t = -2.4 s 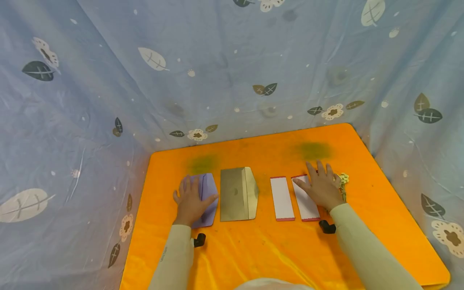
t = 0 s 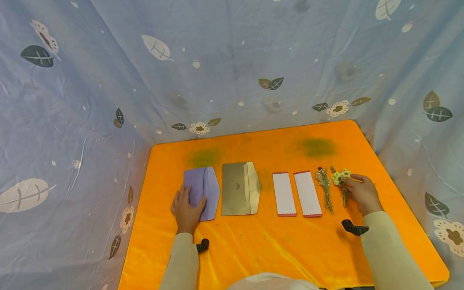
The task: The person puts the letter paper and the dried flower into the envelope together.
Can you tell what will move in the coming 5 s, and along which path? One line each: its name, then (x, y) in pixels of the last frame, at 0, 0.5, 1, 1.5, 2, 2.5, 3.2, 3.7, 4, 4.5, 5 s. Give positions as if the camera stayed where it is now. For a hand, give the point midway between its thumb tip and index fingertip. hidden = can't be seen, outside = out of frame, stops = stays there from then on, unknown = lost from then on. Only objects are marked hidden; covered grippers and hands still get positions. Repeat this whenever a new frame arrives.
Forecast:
yellow dried flower bunch: (342, 183) (339, 185) (344, 185) (341, 179) (323, 179) (312, 181) (299, 183) (293, 185) (289, 186) (282, 187) (276, 186)
right hand: (352, 176) (350, 180) (355, 179) (351, 173) (333, 172) (321, 173) (306, 177) (299, 177) (294, 180) (288, 180) (282, 179)

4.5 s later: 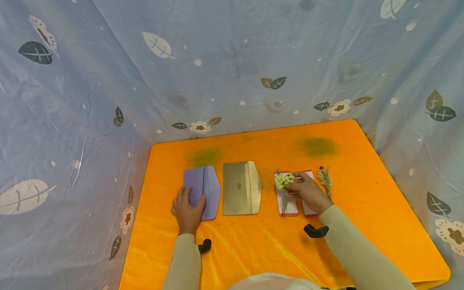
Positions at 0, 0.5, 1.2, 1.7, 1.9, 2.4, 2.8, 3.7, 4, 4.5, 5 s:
yellow dried flower bunch: (285, 187) (278, 186) (270, 185) (262, 185) (260, 185) (254, 185) (249, 184) (241, 180) (238, 180) (231, 181) (224, 184)
right hand: (290, 179) (284, 178) (274, 179) (267, 179) (265, 180) (259, 180) (254, 180) (246, 177) (243, 176) (236, 178) (229, 180)

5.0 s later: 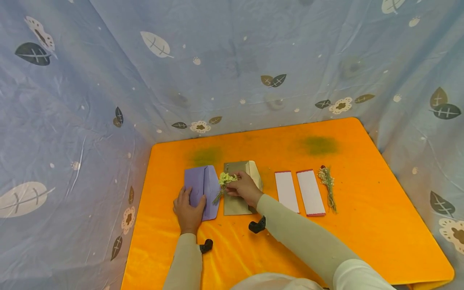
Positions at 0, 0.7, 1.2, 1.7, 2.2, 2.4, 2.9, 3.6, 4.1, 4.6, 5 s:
yellow dried flower bunch: (225, 184) (218, 186) (212, 188) (208, 188) (206, 187) (205, 187) (205, 185) hidden hidden hidden hidden
right hand: (230, 180) (223, 180) (219, 184) (214, 185) (213, 183) (210, 183) (212, 180) (204, 178) (202, 177) (205, 176) (214, 176)

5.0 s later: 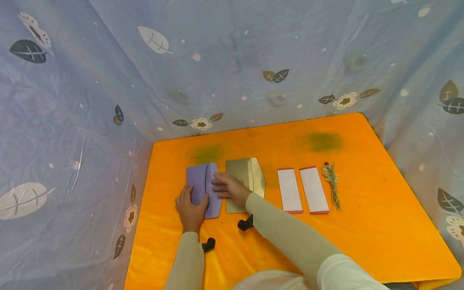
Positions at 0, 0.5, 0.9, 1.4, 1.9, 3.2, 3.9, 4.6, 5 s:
right hand: (216, 175) (228, 177) (236, 177) (246, 174) (261, 175) (312, 169) (322, 170) (319, 180) (316, 180)

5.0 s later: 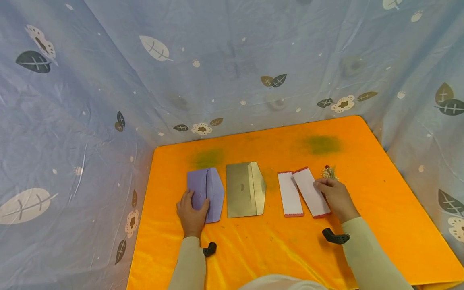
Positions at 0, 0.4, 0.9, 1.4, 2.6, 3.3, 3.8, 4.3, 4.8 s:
folded white letter paper with red edges: (312, 193) (311, 190) (307, 191) (298, 193) (275, 194) (263, 194) (255, 193) (247, 194) (241, 197)
right hand: (316, 183) (316, 181) (315, 182) (309, 183) (285, 186) (274, 186) (265, 185) (257, 186) (249, 189)

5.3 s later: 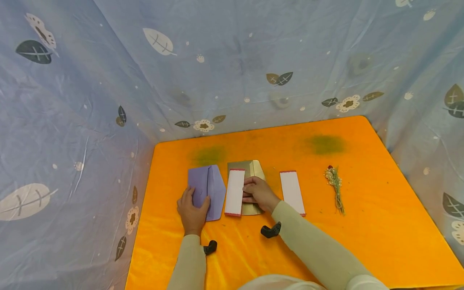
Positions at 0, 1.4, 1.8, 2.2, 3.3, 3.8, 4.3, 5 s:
folded white letter paper with red edges: (235, 193) (218, 192) (216, 192) (212, 192) (208, 193) (207, 193) (207, 192) (204, 185)
right hand: (244, 187) (226, 186) (223, 187) (220, 188) (214, 188) (212, 188) (211, 187) (205, 189)

